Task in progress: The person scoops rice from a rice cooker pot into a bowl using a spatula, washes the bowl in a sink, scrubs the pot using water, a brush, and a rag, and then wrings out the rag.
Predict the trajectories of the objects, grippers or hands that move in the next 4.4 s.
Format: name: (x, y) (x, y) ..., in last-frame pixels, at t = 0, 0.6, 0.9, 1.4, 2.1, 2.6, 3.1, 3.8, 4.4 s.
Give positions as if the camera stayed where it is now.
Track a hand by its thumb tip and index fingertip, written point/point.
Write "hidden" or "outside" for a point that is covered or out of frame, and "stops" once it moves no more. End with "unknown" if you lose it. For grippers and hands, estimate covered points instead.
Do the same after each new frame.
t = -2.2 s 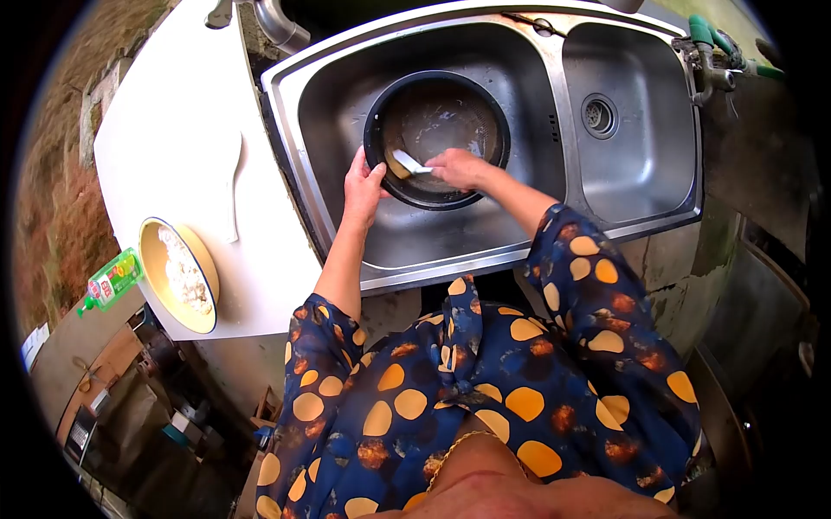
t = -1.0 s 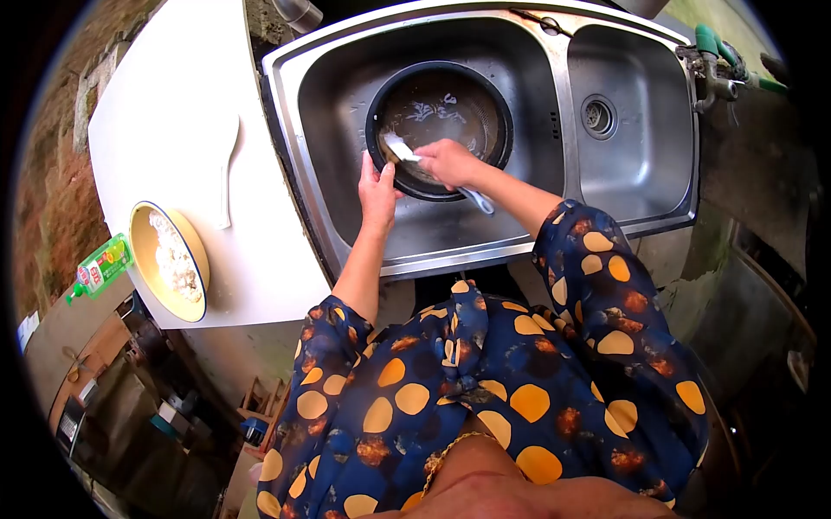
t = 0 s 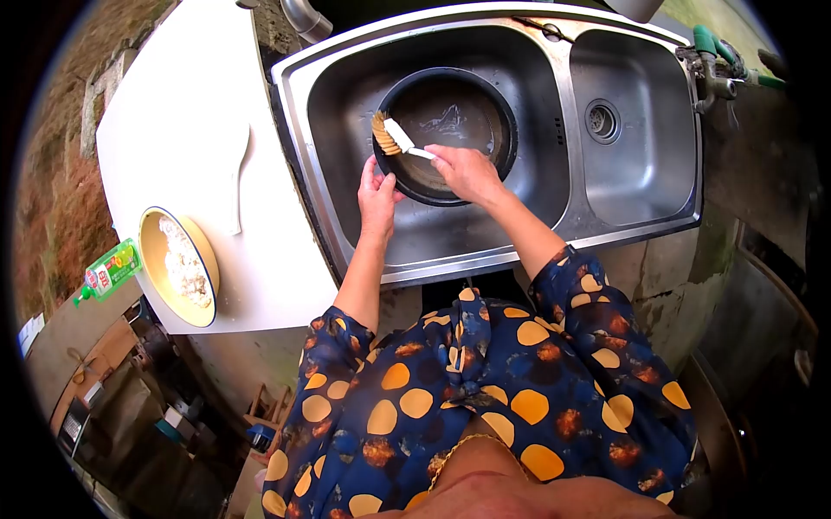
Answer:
white dish brush: (418, 152) (445, 140) (439, 180) (442, 146) (454, 113) (470, 102) (422, 137) (413, 156) (471, 157)
left hand: (393, 175)/(377, 155) (406, 181)/(384, 156) (400, 179)/(386, 162) (401, 181)/(388, 164) (399, 161)/(383, 130) (395, 164)/(378, 134) (395, 164)/(376, 136) (396, 167)/(376, 143) (396, 175)/(372, 152)
right hand: (436, 160)/(429, 150) (449, 132)/(447, 122) (445, 182)/(440, 176) (444, 145)/(439, 134) (474, 126)/(457, 116) (490, 110)/(480, 104) (439, 156)/(435, 147) (436, 171)/(426, 165) (502, 175)/(486, 162)

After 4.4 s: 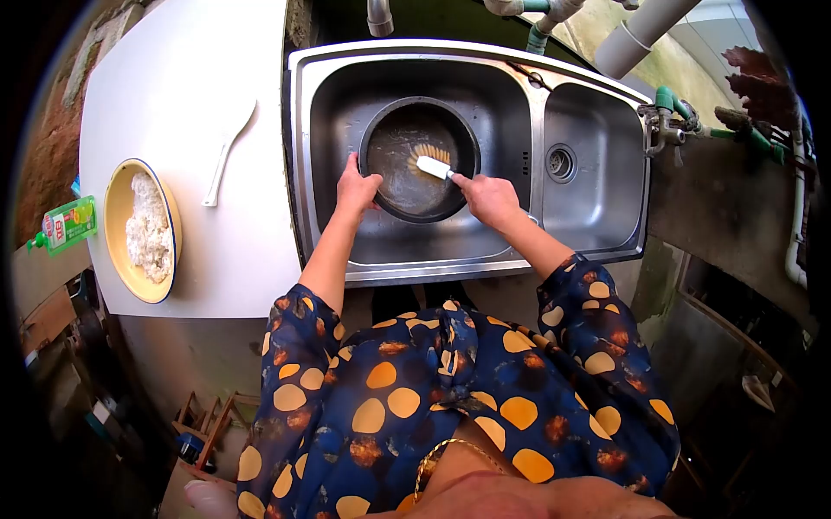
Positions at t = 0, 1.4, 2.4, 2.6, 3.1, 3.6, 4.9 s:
black rice cooker pot: (419, 158) (451, 219) (500, 223) (502, 224) (506, 223) (509, 220) (515, 216)
left hand: (377, 179)/(356, 155) (397, 243)/(400, 229) (414, 156)/(429, 160) (416, 155)/(430, 160) (420, 153)/(432, 158) (424, 150)/(437, 159) (433, 147)/(445, 157)
right hand: (473, 192)/(460, 178) (526, 221)/(520, 171) (568, 237)/(576, 188) (569, 237)/(580, 189) (572, 237)/(581, 189) (574, 235)/(585, 186) (577, 229)/(587, 177)

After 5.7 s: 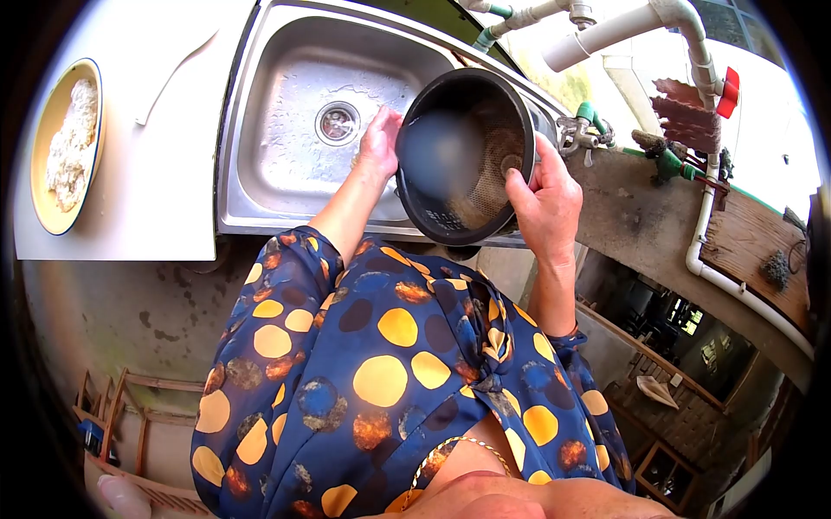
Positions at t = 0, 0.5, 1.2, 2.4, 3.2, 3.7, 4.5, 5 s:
black rice cooker pot: (467, 157) (470, 158) (477, 159) (472, 159) (440, 112) (337, 121) (385, 120) (423, 138)
left hand: (388, 107)/(396, 117) (396, 110)/(400, 119) (403, 110)/(411, 119) (377, 106)/(380, 120) (365, 167)/(359, 142) (282, 173)/(280, 154) (319, 144)/(345, 146) (348, 156)/(376, 163)
right hand: (515, 173)/(533, 133) (517, 175)/(535, 134) (523, 177)/(540, 133) (540, 171)/(549, 138) (565, 133)/(564, 97) (398, 51)/(369, 47) (354, 34)/(386, 46) (413, 53)/(447, 64)

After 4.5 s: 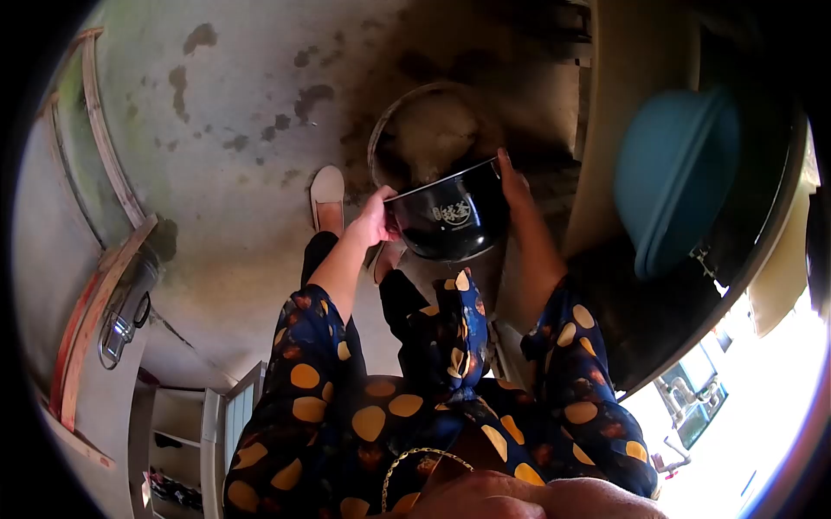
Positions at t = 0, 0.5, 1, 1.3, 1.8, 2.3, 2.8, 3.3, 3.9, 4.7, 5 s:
black rice cooker pot: (448, 211) (459, 243) (446, 253) (468, 262) (591, 296) (564, 256) (547, 241) (539, 246) (554, 267) (521, 249) (534, 257)
white rice spatula: (629, 183) (629, 183) (629, 183) (629, 183) (629, 183) (629, 183) (629, 183) (629, 183) (629, 183) (629, 183) (597, 148)
pink rag: (640, 343) (640, 343) (640, 343) (640, 343) (640, 343) (640, 343) (640, 343) (640, 343) (608, 365) (582, 273) (569, 253)
metal faucet handle: (664, 247) (664, 247) (664, 247) (664, 247) (664, 247) (676, 282) (667, 265) stops
left hand: (394, 190)/(407, 207) (410, 220)/(424, 241) (400, 273)/(407, 270) (402, 282)/(403, 266) (554, 314)/(570, 278) (553, 259)/(558, 233) (538, 235)/(545, 211) (532, 234)/(529, 222) (551, 265)/(538, 253) (588, 250)/(598, 245) (587, 141)/(592, 132)
right hand: (502, 150)/(498, 166) (511, 188)/(514, 206) (533, 244)/(514, 232) (561, 285)/(540, 260) (659, 342)/(662, 342) (674, 291)/(681, 283) (681, 403)/(685, 397) (633, 452)/(646, 439) (584, 335)/(592, 328) (537, 276)/(541, 276) (538, 251)/(553, 241)

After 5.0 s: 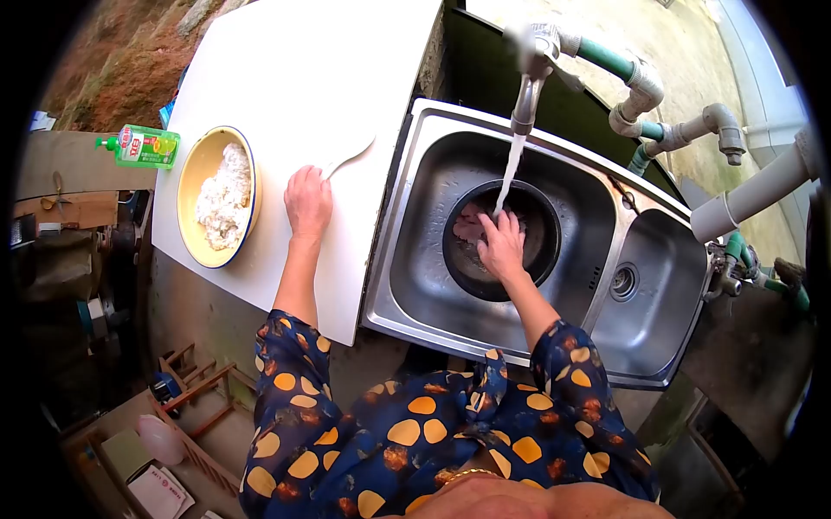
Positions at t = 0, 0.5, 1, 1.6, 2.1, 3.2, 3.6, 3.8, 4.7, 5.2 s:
black rice cooker pot: (501, 240) (501, 240) (501, 240) (501, 240) (501, 240) (485, 229) (483, 222) (479, 227) (477, 218) (479, 218)
white rice spatula: (338, 161) (466, 239) (487, 253) (468, 244) (489, 258) (342, 214) stops
pink rag: (476, 224) (508, 243) (496, 207) (511, 241) (510, 215) (487, 228) (514, 235) (471, 255) (496, 264) (500, 260)
left hand: (323, 181)/(317, 172) (456, 262)/(461, 260) (480, 273)/(483, 279) (464, 262)/(455, 266) (479, 276)/(471, 274) (489, 258)/(501, 242) (519, 248)/(522, 230) (468, 268)/(476, 258) (494, 279)/(507, 272) (493, 280)/(502, 263)
right hand: (483, 239)/(484, 213) (509, 248)/(506, 238) (493, 210)/(496, 206) (509, 237)/(503, 237) (500, 221)/(506, 213) (534, 240)/(545, 222) (534, 221)/(538, 203) (530, 221)/(534, 203) (528, 202)/(525, 185) (520, 227)/(536, 213)

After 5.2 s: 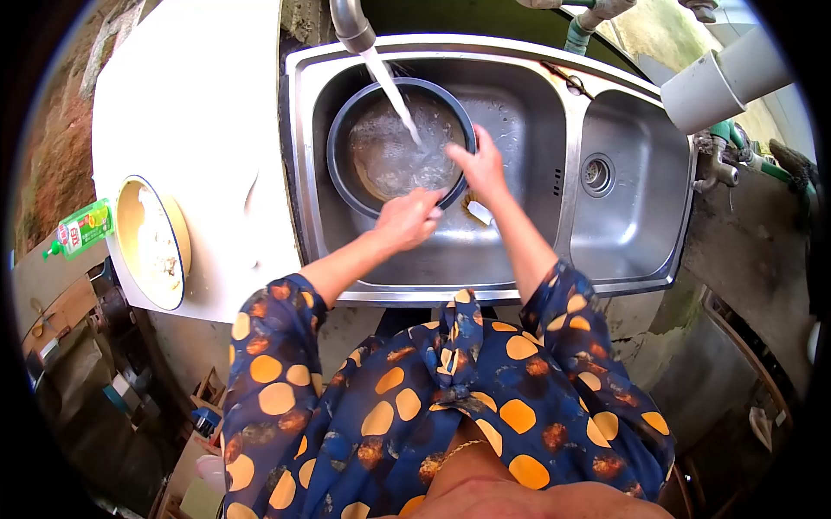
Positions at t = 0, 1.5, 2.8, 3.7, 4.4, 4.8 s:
black rice cooker pot: (401, 151) (394, 160) (396, 169) (407, 162) (412, 150) (412, 148)
pink rag: (428, 197) (379, 131) (422, 177) (439, 202) (412, 194) (411, 113)
left hand: (434, 217)/(440, 194) (392, 146)/(395, 136) (423, 187)/(424, 179) (433, 215)/(441, 203) (405, 195)/(408, 190) (415, 132)/(425, 119)
right hand: (450, 147)/(468, 124) (451, 132)/(446, 107) (443, 193)/(454, 178) (467, 142)/(460, 113) (471, 131)/(471, 107) (471, 134)/(469, 108)

